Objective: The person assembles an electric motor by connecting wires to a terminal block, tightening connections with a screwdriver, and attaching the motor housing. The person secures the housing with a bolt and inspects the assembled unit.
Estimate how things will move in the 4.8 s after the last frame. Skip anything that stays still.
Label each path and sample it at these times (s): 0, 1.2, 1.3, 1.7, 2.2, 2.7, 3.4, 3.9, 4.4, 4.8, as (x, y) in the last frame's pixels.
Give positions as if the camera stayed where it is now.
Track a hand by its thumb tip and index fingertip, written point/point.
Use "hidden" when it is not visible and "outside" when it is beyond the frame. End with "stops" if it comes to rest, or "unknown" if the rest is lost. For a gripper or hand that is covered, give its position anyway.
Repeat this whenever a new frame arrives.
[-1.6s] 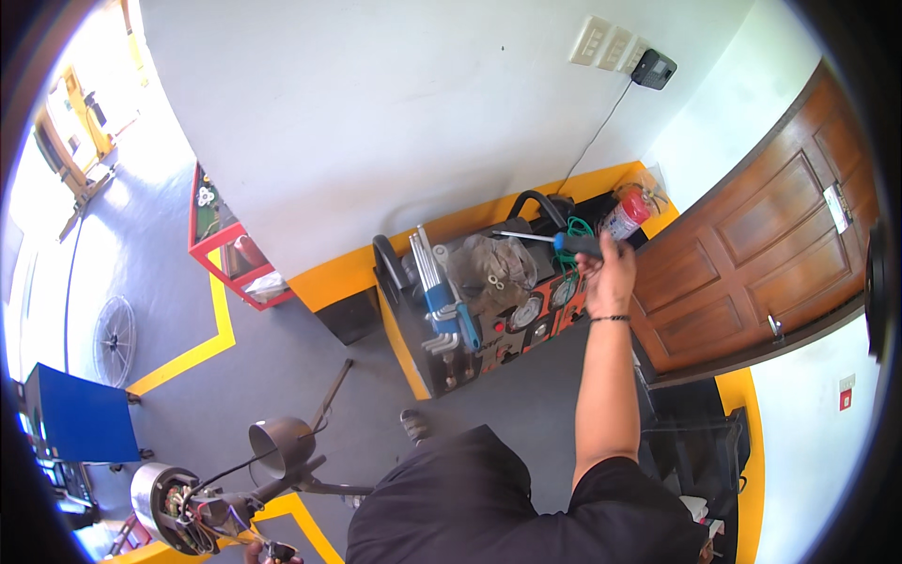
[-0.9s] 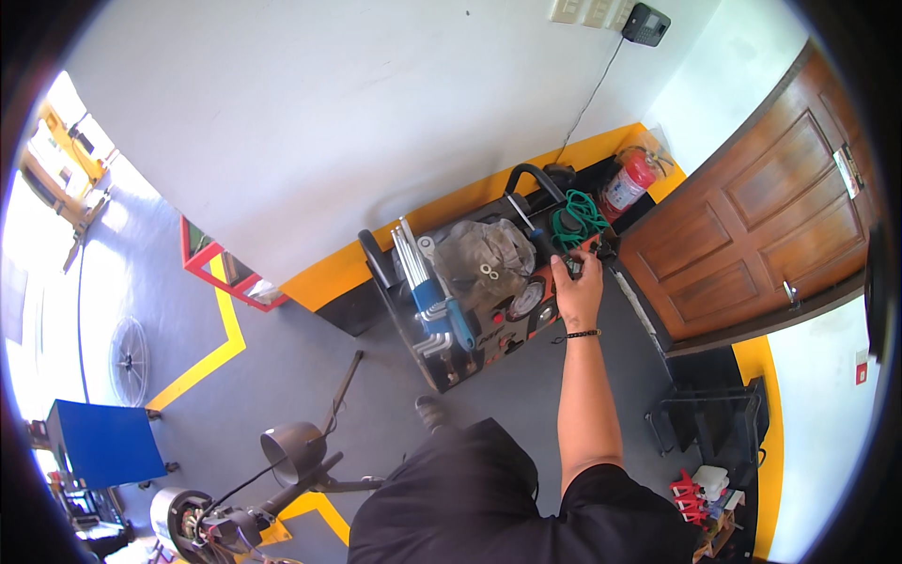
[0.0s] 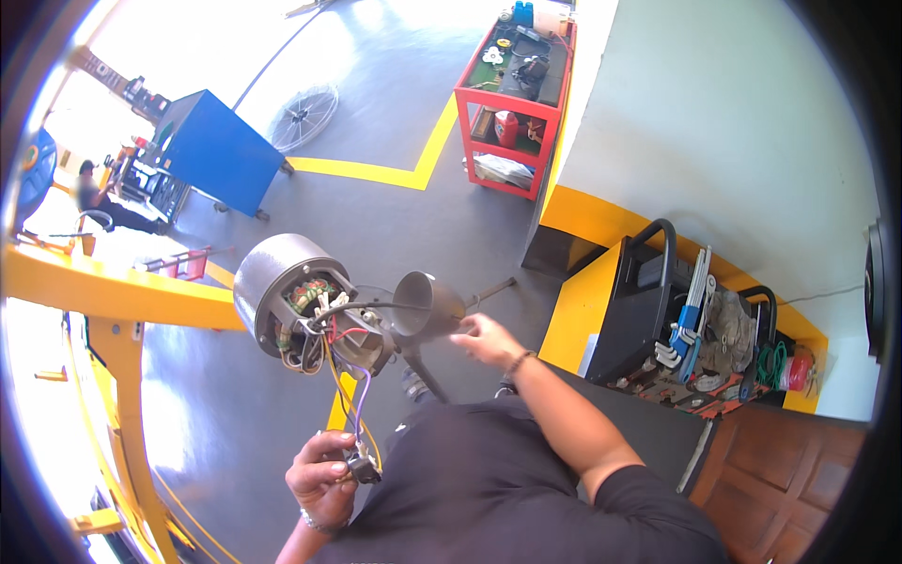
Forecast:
black rotary switch with brass shaft: (362, 467) (359, 464) (365, 461) (409, 429) (406, 401) (406, 401) (406, 401) (406, 401) (406, 401) (419, 404)
gray dome-shaped motor housing cover: (427, 306) (438, 297) (466, 301) (515, 386) (507, 413) (505, 400) (490, 406) (472, 374) (516, 348) (500, 343)
black power cord: (386, 305) (385, 293) (404, 258) (418, 285) (424, 357) (448, 410) (358, 371) (333, 332) (404, 305) (365, 313)
left hand: (351, 486)/(342, 469) (346, 477)/(344, 467) (351, 473)/(352, 462) (399, 464)/(404, 448) (480, 479)/(500, 461) (481, 492)/(482, 471) (468, 491)/(455, 463) (452, 440)/(449, 409) (350, 420)/(337, 396) (402, 426)/(391, 379)
right hand: (452, 331)/(469, 318) (494, 325)/(473, 300) (524, 334)/(500, 305) (608, 390)/(561, 348) (626, 394)/(574, 370) (696, 369)/(679, 363) (617, 380)/(582, 346) (610, 406)/(557, 283) (616, 364)/(574, 317) (610, 338)/(559, 306)

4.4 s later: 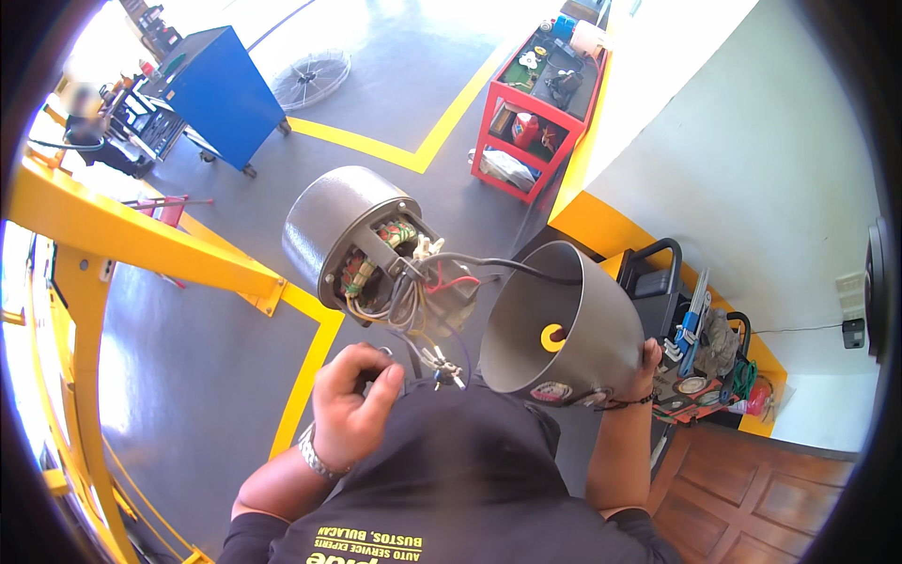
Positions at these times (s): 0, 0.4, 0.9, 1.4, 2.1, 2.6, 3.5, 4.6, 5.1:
black rotary switch with brass shaft: (445, 374) (457, 376) (472, 412) (486, 409) (414, 395) (431, 379) hidden hidden (480, 428)
gray dome-shaped motor housing cover: (562, 326) (567, 315) (573, 330) (570, 346) (548, 362) (535, 371) (493, 367) (499, 377) (482, 385)
black power cord: (505, 264) (492, 260) (500, 260) (495, 268) (476, 267) stops
left hand: (400, 388)/(391, 360) (437, 399)/(433, 347) (441, 420)/(441, 385) (452, 422)/(447, 379) (393, 396)/(388, 356) (411, 384)/(405, 361) (446, 395)/(455, 341) (407, 433)/(481, 371) (377, 436)/(468, 376)
right hand: (652, 346)/(605, 307) (660, 320)/(612, 291) (669, 331)/(611, 307) (672, 333)/(609, 314) (634, 332)/(569, 331) (617, 330)/(556, 331) (567, 336)/(502, 328) (574, 354)/(512, 348) (564, 367)/(504, 359)

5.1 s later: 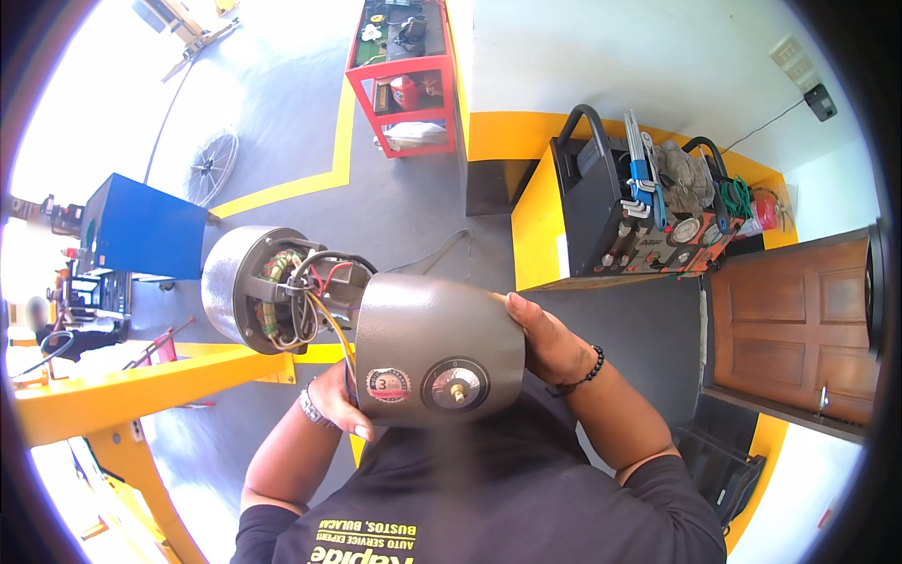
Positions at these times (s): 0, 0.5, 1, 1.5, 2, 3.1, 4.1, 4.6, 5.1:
black rotary switch with brass shaft: (458, 391) (451, 377) (417, 375) (470, 375) (468, 367) (436, 330) (446, 346) (450, 356) (448, 359)
gray dome-shaped motor housing cover: (438, 350) (436, 349) (412, 343) (443, 334) (441, 335) (425, 328) stops
small metal washer: hidden hidden hidden hidden hidden (491, 328) (440, 345) (442, 352) (442, 353)
left hand: (361, 443)/(421, 348) (358, 416)/(415, 328) (336, 409)/(379, 333) (374, 424)/(423, 338) (373, 417)/(424, 330) (347, 371)/(418, 280) (345, 379)/(427, 295) (351, 384)/(421, 306) (352, 383)/(422, 306)
right hand: (510, 290)/(459, 311) (521, 278)/(478, 298) (689, 183)/(691, 178) (682, 188)/(685, 182) (686, 175)/(691, 170) (489, 348)/(500, 312) (443, 372)/(451, 331) (458, 370)/(447, 340) (467, 370)/(445, 346)

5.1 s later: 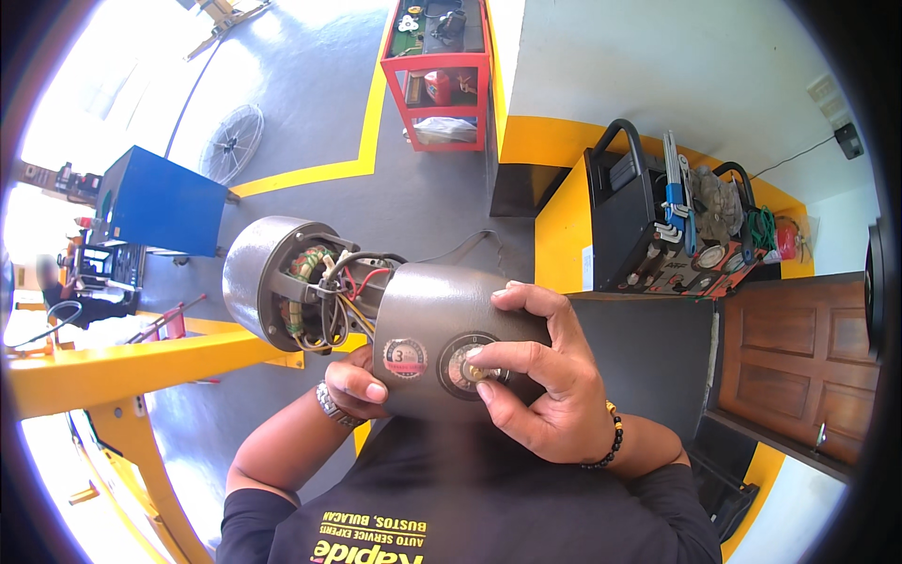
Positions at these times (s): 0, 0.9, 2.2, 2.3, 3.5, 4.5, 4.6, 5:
black rotary switch with brass shaft: (476, 371) (484, 366) (500, 374) (497, 376) (484, 368) (495, 364) stops
small metal washer: (475, 368) (481, 365) (496, 373) (494, 374) (484, 367) hidden hidden hidden
left hand: (378, 390)/(452, 313) (377, 393)/(454, 320) (414, 412)/(466, 341) (407, 412)/(461, 338) (407, 405)/(455, 331) (410, 401)/(468, 335) (411, 399)/(470, 335) (412, 403)/(476, 333)
right hand: (497, 386)/(480, 362) (495, 383)/(482, 351) (503, 379)/(519, 279) (499, 384)/(518, 278) (728, 219)/(731, 211) (505, 371)/(493, 357) (504, 372)/(494, 357) (484, 385)/(505, 356)

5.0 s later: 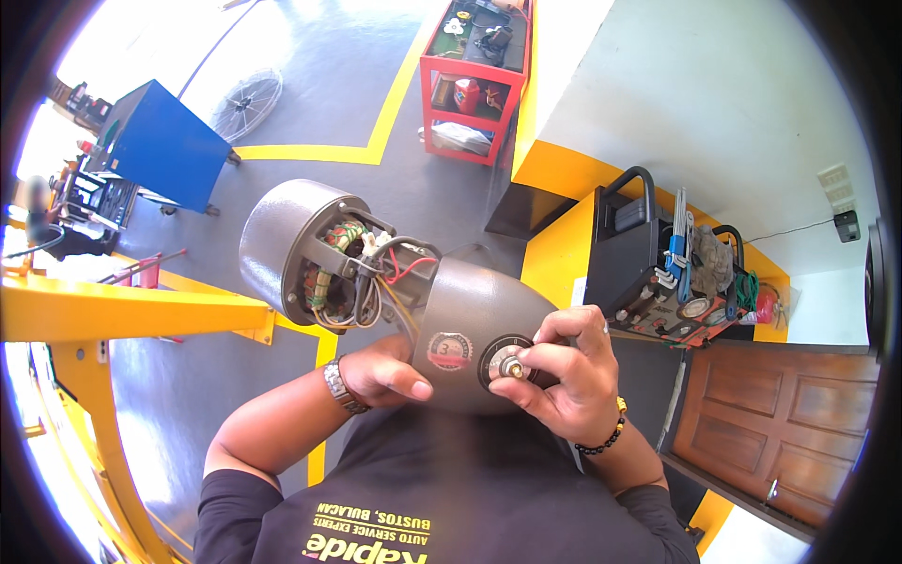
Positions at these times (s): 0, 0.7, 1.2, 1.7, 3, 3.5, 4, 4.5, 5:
black rotary switch with brass shaft: (514, 369) (508, 377) (515, 382) (472, 367) (472, 362) (495, 355) (517, 357) (518, 360) (510, 369)
gray dome-shaped motor housing cover: (482, 336) (484, 341) (490, 341) (465, 340) (464, 337) (480, 335) (494, 331) (491, 335) (479, 342)
small metal washer: hidden (505, 374) (488, 370) (473, 366) (472, 360) (495, 355) (515, 355) (515, 360) (506, 368)
small metal nut: (514, 368) (506, 376) (517, 378) (472, 367) (472, 362) (495, 355) (517, 357) (517, 360) (509, 369)
blue-handled ratchet wrench with socket: (689, 259) (689, 259) (689, 259) (689, 259) (739, 308) (620, 318) (617, 354) (614, 405) (584, 392)
left hand: (427, 397)/(489, 339) (416, 402)/(480, 343) (417, 395)/(478, 342) (386, 383)/(455, 319) (388, 383)/(450, 315) (407, 378)/(463, 319) (431, 378)/(478, 319) (436, 383)/(486, 325) (432, 377)/(483, 339)
right hand: (497, 389)/(526, 363) (503, 411)/(516, 367) (509, 389)/(519, 380) (661, 293)/(666, 286) (741, 312)/(745, 283) (609, 324)/(604, 331) (606, 370)/(599, 362) (600, 429)/(589, 409) (579, 416)/(563, 397)

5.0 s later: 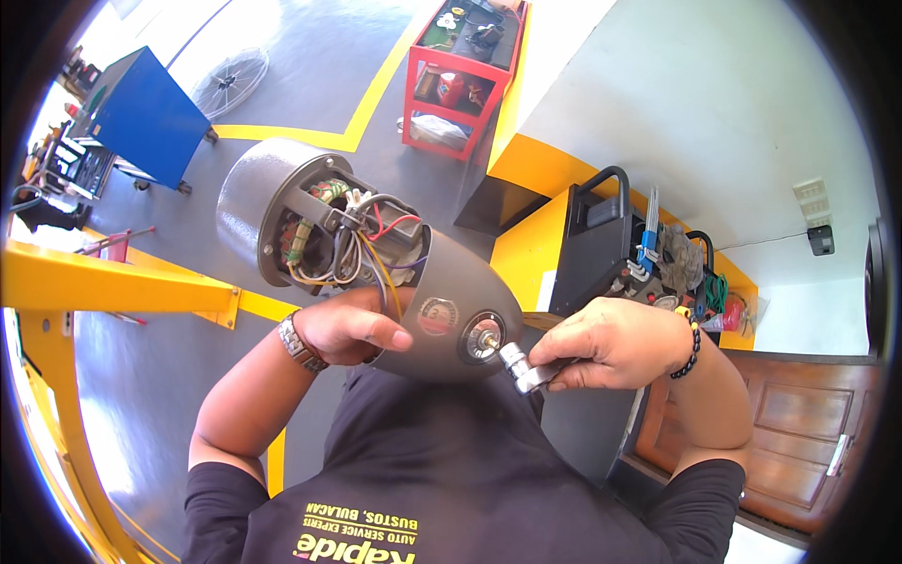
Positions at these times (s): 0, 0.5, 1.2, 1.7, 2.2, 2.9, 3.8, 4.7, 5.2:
gray dome-shaped motor housing cover: (457, 310) (445, 311) (446, 310) (447, 306) (450, 304) (453, 303) (449, 303) (438, 311) (452, 306)
blue-handled ratchet wrench with socket: (564, 364) (543, 276) (535, 346) (531, 343) (529, 346) (556, 293) (552, 299) (535, 348) (603, 323)
left hand: (408, 342)/(459, 311) (411, 351)/(460, 321) (414, 352)/(463, 320) (423, 348)/(468, 321) (422, 348)/(467, 321) (417, 355)/(457, 325) (424, 360)/(461, 332) (395, 351)/(441, 324) (406, 347)/(448, 308)
right hand: (558, 391)/(541, 371) (523, 385)/(535, 340) (491, 375)/(513, 352) (492, 360)/(519, 340) (490, 356)/(510, 331) (512, 347)/(514, 340) (482, 357)/(517, 351) (450, 363)/(487, 359) (514, 358)/(550, 324)

